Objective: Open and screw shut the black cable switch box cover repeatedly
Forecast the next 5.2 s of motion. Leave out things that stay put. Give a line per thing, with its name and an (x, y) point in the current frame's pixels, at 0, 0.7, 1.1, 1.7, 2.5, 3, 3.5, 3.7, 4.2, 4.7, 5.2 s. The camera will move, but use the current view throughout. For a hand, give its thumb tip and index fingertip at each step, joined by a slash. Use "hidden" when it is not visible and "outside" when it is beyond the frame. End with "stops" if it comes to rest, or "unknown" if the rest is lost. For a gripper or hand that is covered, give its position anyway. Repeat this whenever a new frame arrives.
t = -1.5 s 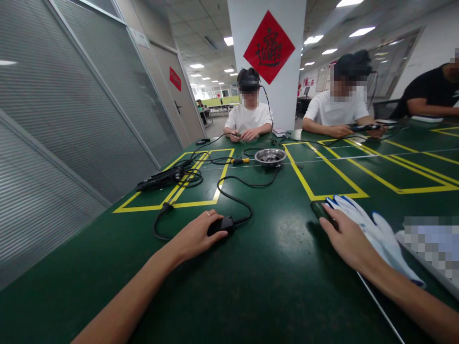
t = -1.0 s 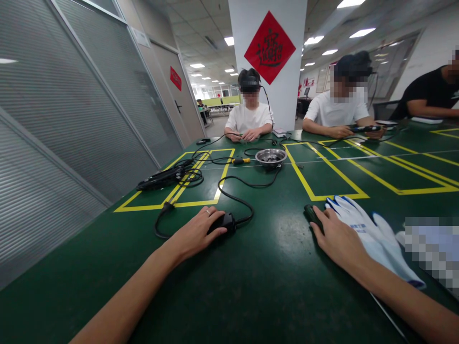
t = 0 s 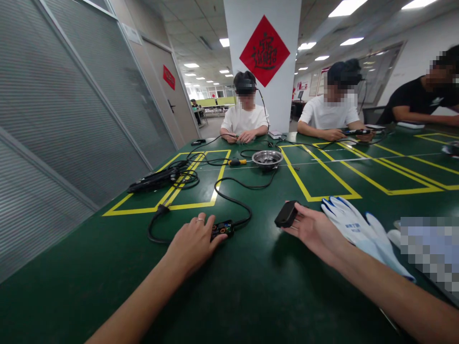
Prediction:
black switch box cover: (286, 214) (299, 202) (297, 206) (294, 212) (294, 212) (294, 212) (295, 215) (297, 214) (269, 246) (256, 253) (260, 254)
black switch box base: (223, 235) (223, 235) (223, 235) (267, 247) (269, 262) (267, 268) (262, 265) (263, 266) (258, 262) (261, 261) (264, 261)
black power cable with circuit board: (222, 229) (216, 218) (211, 211) (228, 219) (269, 253) (266, 262) (261, 258) (261, 260) (254, 254) (257, 258) (260, 257)
left hand: (229, 233)/(221, 221) (224, 218)/(218, 215) (218, 213)/(210, 209) (231, 222)/(226, 216) (259, 272)/(267, 241) (258, 273)/(273, 254) (257, 272)/(274, 250) (260, 275)/(273, 248) (267, 260)/(268, 241) (250, 266)/(263, 238) (264, 280)/(269, 234)
right hand: (297, 205)/(284, 206) (292, 202)/(293, 196) (275, 216)/(271, 202) (272, 256)/(263, 248) (291, 251)/(278, 247) (288, 260)/(275, 261) (298, 220)/(295, 207) (299, 221)/(299, 204) (283, 261)/(278, 234) (306, 228)/(302, 219) (316, 222)/(319, 216)

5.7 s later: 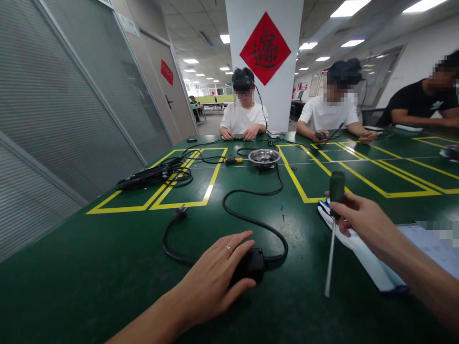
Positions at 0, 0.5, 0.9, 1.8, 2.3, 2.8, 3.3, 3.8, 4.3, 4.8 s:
green-handled screwdriver: (334, 220) (351, 202) (339, 206) (339, 222) (339, 222) (339, 220) (336, 224) (340, 223) (335, 224) (337, 229)
small black screw: (282, 207) (282, 207) (282, 207) (261, 249) (262, 250) (263, 250) (262, 252) (263, 249) (261, 252) hidden
left hand: (250, 282)/(256, 244) (249, 278)/(256, 258) (247, 277)/(257, 262) (248, 277)/(261, 260) stops
right hand: (327, 203)/(327, 201) (353, 197)/(355, 193) (339, 203)/(340, 198) (347, 212)/(343, 211) (346, 212)/(344, 213) (345, 210)/(344, 208) (339, 218)/(337, 211) (348, 216)/(347, 211) (336, 226)/(384, 186) (368, 222)/(391, 191)

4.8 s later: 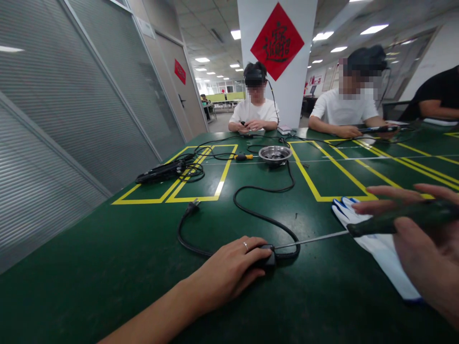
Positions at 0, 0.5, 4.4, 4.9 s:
green-handled screwdriver: (357, 229) (380, 205) hidden (330, 232)
left hand: (262, 273)/(275, 255) (261, 276)/(271, 243) (248, 268)/(246, 262) (247, 267)/(245, 262)
right hand: (395, 223)/(426, 189) (404, 194)/(443, 187) unknown

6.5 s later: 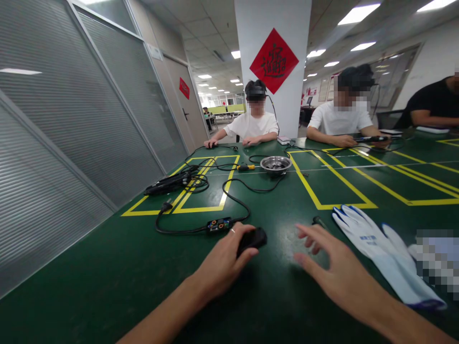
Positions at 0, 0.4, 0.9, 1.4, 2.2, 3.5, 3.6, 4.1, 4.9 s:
black switch box cover: (252, 240) (271, 250) (315, 230) (299, 219) (309, 219) (309, 219) (309, 219) (309, 219) (313, 219)
black switch box base: (219, 230) (219, 230) (219, 230) (219, 230) (215, 228) (275, 272) (276, 272) (283, 280) (281, 281)
black power cable with circuit board: (219, 225) (219, 225) (220, 223) (218, 224) (211, 211) (275, 262) (275, 262) (282, 270) (279, 272)
left hand: (253, 246)/(255, 229) (265, 258)/(270, 244) (225, 226)/(224, 217) (223, 225)/(221, 216) (216, 211)/(209, 207) (278, 288)/(276, 248) (274, 287)/(276, 252) (274, 288)/(291, 261) (271, 290)/(291, 265)
right hand: (299, 251)/(298, 223) (283, 245)/(276, 235) (319, 218)/(310, 218) (299, 216)/(297, 206) (211, 241)/(207, 231) (299, 265)/(286, 258) (299, 268)/(286, 261) (302, 267)/(292, 266) (316, 227)/(314, 213)

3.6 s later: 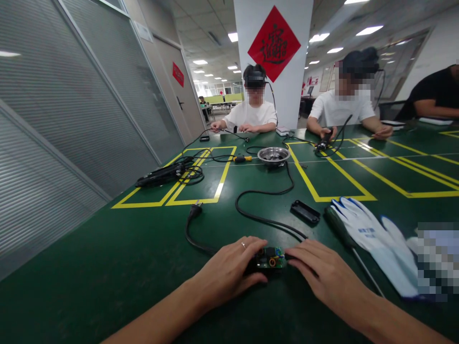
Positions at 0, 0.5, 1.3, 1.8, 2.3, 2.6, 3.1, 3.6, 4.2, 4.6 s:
green-handled screwdriver: (351, 247) (351, 247) (351, 247) (351, 247) (351, 247) (352, 244) (352, 242) (389, 200) (355, 209) (370, 223)
black switch box cover: (306, 212) (306, 212) (310, 213) (285, 231) (261, 255) (266, 263) (270, 265) (270, 263) stops
black switch box base: (270, 268) (277, 276) (275, 277) (264, 271) (266, 275) (269, 275) (274, 276) (274, 273) stops
black power cable with circuit board: (269, 258) (276, 267) (273, 270) (262, 261) (265, 269) (266, 268) (269, 269) (270, 266) (270, 266) (267, 264)
small black screw: hidden hidden hidden (297, 205) (297, 205) (297, 205) (297, 205) (297, 205) (298, 206) (284, 225)
left hand: (268, 283)/(271, 247) (268, 283)/(286, 256) (265, 286)/(286, 260) (267, 265)/(269, 238) (253, 273)/(269, 241) (262, 281)/(273, 251) (270, 285)/(285, 251) (267, 279)/(281, 260) stops
right hand: (294, 264)/(281, 256) (297, 262)/(287, 261) (313, 221)/(311, 207) (300, 249)/(299, 228) (313, 241)/(310, 230) (316, 236)/(312, 226) (335, 229)/(343, 229) (383, 190)/(390, 194) (353, 208)/(374, 200) (382, 211)/(400, 206)

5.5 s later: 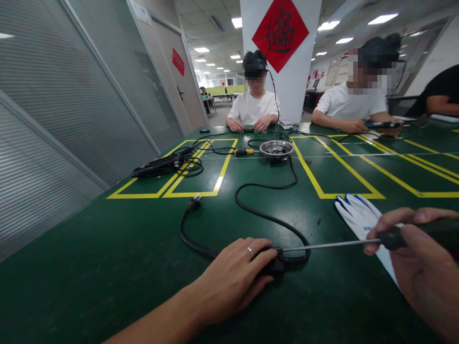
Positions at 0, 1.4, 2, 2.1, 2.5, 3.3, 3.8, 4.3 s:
green-handled screwdriver: (387, 240) (388, 246) (379, 233) (378, 231) (379, 233) (415, 220) (412, 214) hidden
left hand: (268, 278)/(280, 255) (268, 277)/(284, 254) (270, 276)/(284, 259) (270, 277)/(284, 258) (268, 276)/(284, 258) (262, 275)/(273, 245) (258, 274)/(266, 244) (252, 276)/(263, 245)
right hand: (398, 227)/(417, 220) (402, 236)/(421, 225) unknown

